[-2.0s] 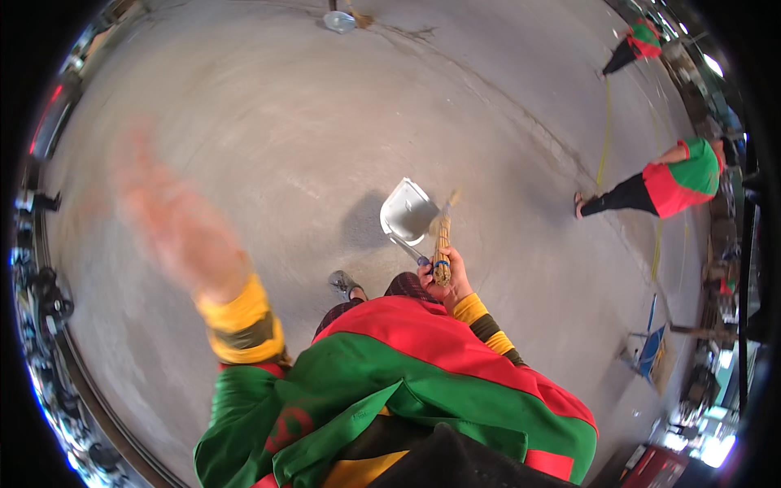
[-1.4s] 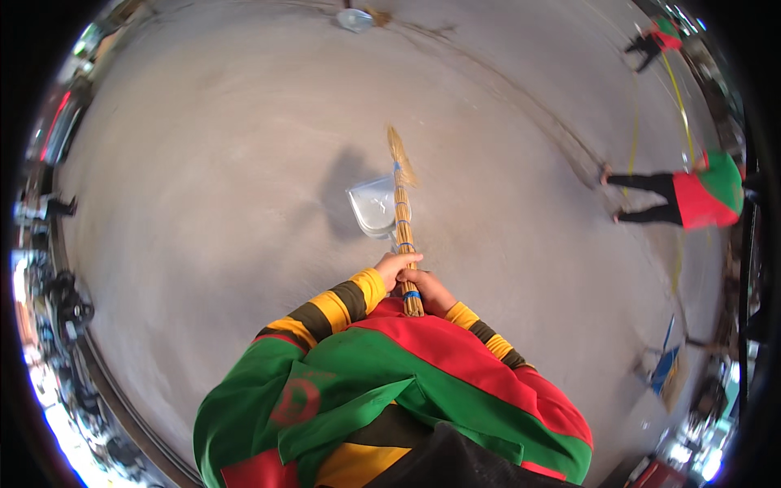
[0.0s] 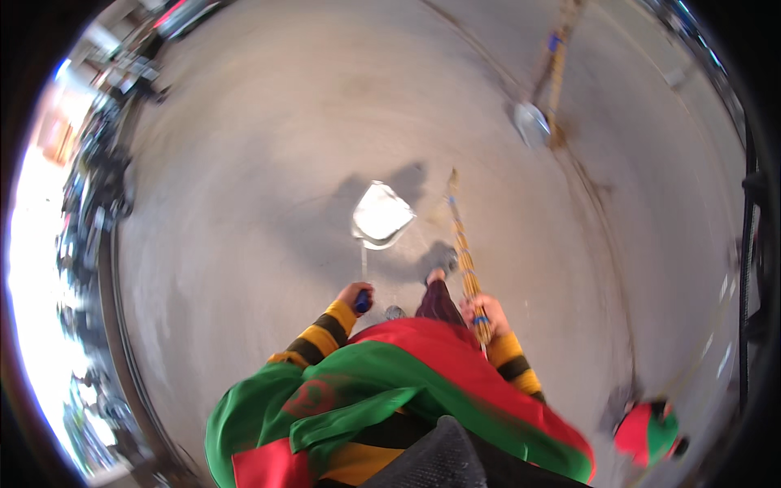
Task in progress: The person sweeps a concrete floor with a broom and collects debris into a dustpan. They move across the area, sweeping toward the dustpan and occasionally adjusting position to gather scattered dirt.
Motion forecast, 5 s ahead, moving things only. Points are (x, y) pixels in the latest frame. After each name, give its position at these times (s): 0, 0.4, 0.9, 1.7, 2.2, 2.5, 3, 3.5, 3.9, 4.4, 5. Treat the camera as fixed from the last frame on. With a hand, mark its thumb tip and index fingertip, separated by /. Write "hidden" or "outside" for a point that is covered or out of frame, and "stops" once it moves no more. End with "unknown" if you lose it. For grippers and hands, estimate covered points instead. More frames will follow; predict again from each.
straw broom: (461, 242) (500, 195) (514, 183) (501, 168) (518, 181) (503, 153) (537, 182) (543, 214) (498, 200) (515, 214) (519, 206)
metal dustpan with blue-tipped long handle: (381, 218) (415, 225) (410, 221) (425, 210) (421, 213) (420, 218) (420, 217) (422, 212) (424, 208) (415, 218) (412, 218)
left hand: (369, 285)/(368, 288) (397, 274)/(395, 276) (393, 263)/(394, 265) (394, 252)/(393, 255) (392, 255)/(390, 257) (389, 256)/(387, 258) (389, 250)/(388, 252) (392, 235)/(390, 238) (398, 231)/(397, 232) stops
right hand: (473, 302)/(466, 301) (505, 243)/(503, 249) (512, 215)/(512, 218) (498, 197)/(499, 201) (509, 218)/(509, 220) (504, 180)/(505, 182) (526, 206)/(525, 211) (524, 250)/(524, 251) (507, 242)/(506, 231) (517, 253)/(516, 256) (526, 258)/(525, 257)

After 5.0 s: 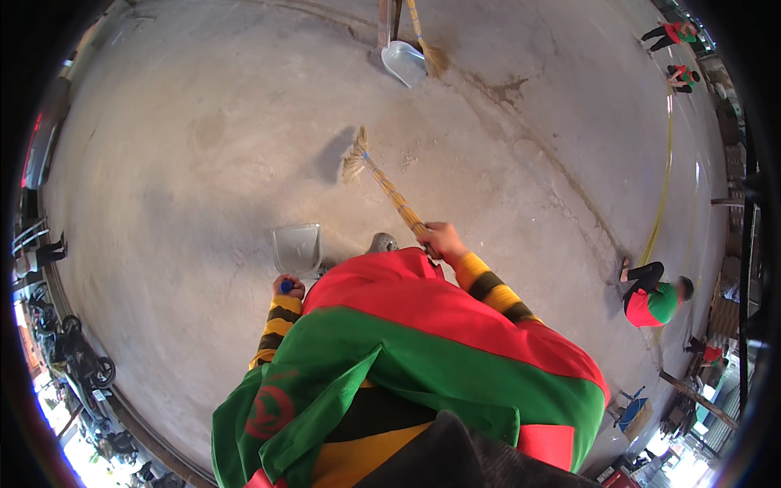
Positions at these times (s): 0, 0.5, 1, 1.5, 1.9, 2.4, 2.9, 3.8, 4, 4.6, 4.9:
straw broom: (384, 184) (431, 193) (415, 146) (409, 106) (440, 146) (455, 186) (436, 195) (494, 230) (468, 212) (441, 134) (480, 191)
metal dustpan with blue-tipped long handle: (297, 250) (280, 238) (277, 182) (281, 139) (284, 128) (303, 123) (306, 142) (309, 150) (301, 148) (285, 136) (286, 124)
left hand: (287, 274)/(286, 276) (284, 263)/(283, 266) (275, 213)/(273, 216) (260, 162)/(259, 164) (271, 144)/(269, 146) (270, 141)/(268, 145) (281, 147)/(278, 149) (284, 165)/(281, 166) (275, 157)/(272, 162) (255, 146)/(252, 149) (260, 139)/(257, 138)
right hand: (421, 237)/(420, 234) (445, 244)/(447, 243) (436, 204)/(435, 197) (417, 137)/(418, 138) (438, 194)/(441, 193) (437, 265)/(442, 257) (430, 270)/(441, 259) (480, 301)/(487, 288) (456, 309)/(455, 298) (414, 193)/(420, 198) (436, 228)/(439, 234)

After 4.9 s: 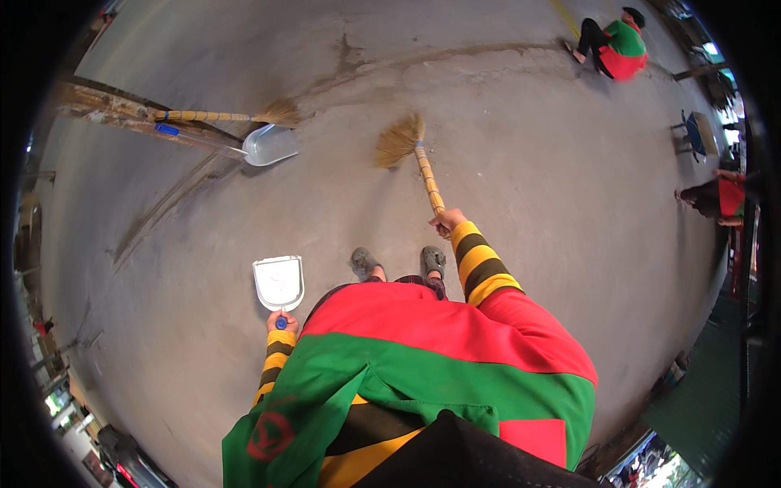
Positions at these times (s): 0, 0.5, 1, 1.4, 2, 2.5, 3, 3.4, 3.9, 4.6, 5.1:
straw broom: (425, 167) (445, 235) (411, 233) (412, 230) (418, 222) (381, 271) (401, 203) (384, 267) (445, 193) (379, 232) (381, 245)
metal dustpan with blue-tipped long handle: (279, 284) (296, 262) (315, 243) (339, 238) stops
left hand: (279, 310)/(278, 312) (286, 289)/(285, 290) (304, 283)/(301, 284) (325, 271)/(325, 272) (329, 258)/(331, 259) stops
right hand: (432, 223)/(438, 225) (450, 309)/(453, 310) (429, 301)/(437, 297) (430, 303)/(432, 302) (428, 267)/(435, 271) (426, 322)/(435, 321) (418, 248)/(427, 244) (428, 315)/(435, 310) (465, 251)/(472, 250) (429, 271)/(431, 266) (423, 310)/(426, 302)

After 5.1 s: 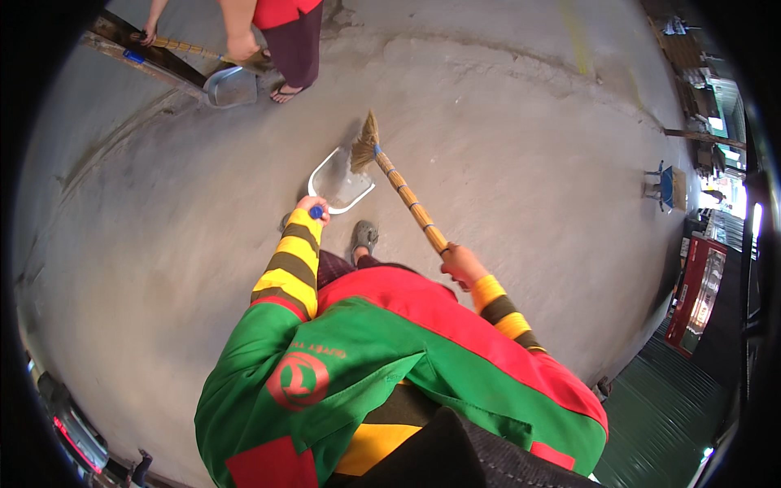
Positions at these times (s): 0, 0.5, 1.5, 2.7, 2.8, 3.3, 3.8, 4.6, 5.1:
straw broom: (400, 185) (403, 217) (472, 227) (467, 249) (469, 245) (478, 136) (438, 151) (389, 111) (364, 136)
metal dustpan with blue-tipped long handle: (338, 183) (337, 187) (331, 295) (356, 330) (356, 325) (353, 299) (371, 285) (374, 291) (381, 307)
left hand: (324, 201)/(322, 202) (320, 196)/(319, 198) (352, 355)/(354, 353) (363, 372)/(367, 372) (362, 370)/(366, 370) (371, 357)/(375, 359) (363, 345)/(367, 349) (418, 342)/(421, 341) (431, 338)/(435, 336)
right hand: (445, 269)/(447, 260) (454, 267)/(454, 269) (482, 261)/(486, 261) (511, 277)/(509, 267) (519, 274)/(517, 266) (518, 182)/(515, 180) (476, 193)/(471, 186) (434, 129)/(432, 127) (455, 101)/(444, 96)

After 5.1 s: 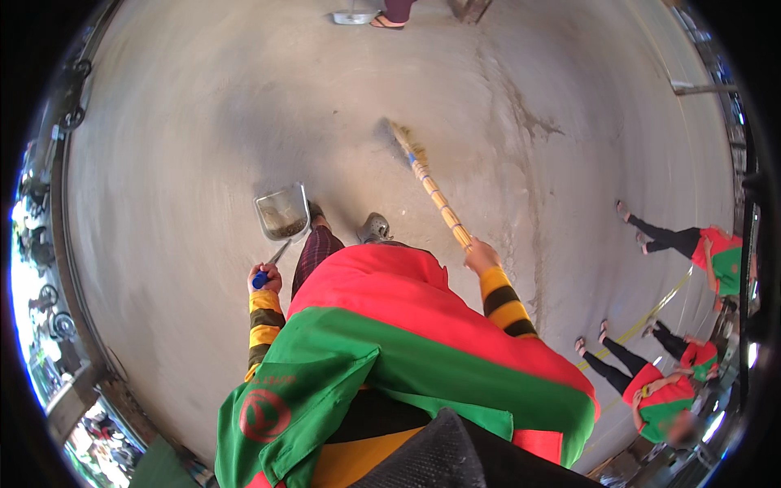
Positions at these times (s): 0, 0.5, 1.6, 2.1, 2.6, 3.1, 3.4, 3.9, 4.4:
straw broom: (427, 181) (444, 154) (431, 141) (394, 193) (428, 212) (469, 267) (404, 269) (330, 274) (331, 299)
metal dustpan with blue-tipped long handle: (282, 213) (287, 207) (291, 205) (292, 213) (301, 214) (290, 231) (265, 254) (247, 274) (252, 267)
left hand: (260, 262)/(262, 265) (258, 266)/(263, 268) (264, 264)/(267, 266) (267, 261)/(267, 264) (271, 255)/(271, 259) (257, 270)/(255, 274) (240, 293)/(239, 295) (230, 305)/(230, 308) (229, 287)/(227, 288)
right hand: (470, 253)/(474, 244) (451, 200)/(456, 192) (440, 190)/(448, 183) (440, 229)/(445, 233) (482, 294)/(484, 279) (452, 313)/(458, 315) (396, 308)/(401, 308) (338, 325)/(341, 325) (340, 374)/(350, 368)

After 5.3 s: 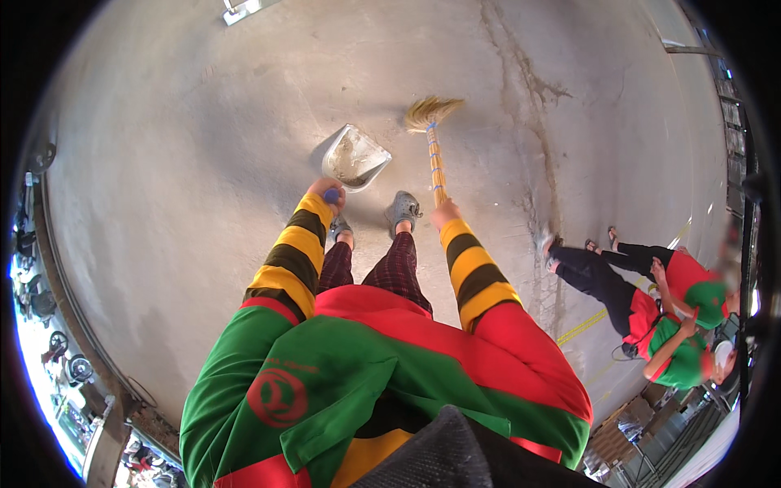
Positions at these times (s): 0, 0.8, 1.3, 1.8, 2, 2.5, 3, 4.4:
straw broom: (434, 151) (459, 158) (415, 192) (420, 205) (448, 168) (393, 177) (429, 194) (449, 125)
metal dustpan with blue-tipped long handle: (354, 159) (354, 161) (344, 157) (349, 167) (344, 175) (339, 182) (338, 183) (310, 187)
left hand: (338, 181)/(337, 185) (342, 177)/(343, 178) (349, 176)/(350, 178) (337, 185)/(338, 188) (332, 197)/(330, 201) (322, 204)/(322, 208) (326, 199)/(325, 200) (280, 213)/(279, 217)
right hand: (441, 208)/(449, 203) (474, 237)/(482, 222) (441, 263)/(446, 253) (463, 288)/(465, 270) (469, 241)/(475, 231) (422, 237)/(430, 227) (469, 288)/(473, 274) (473, 184)/(478, 178)

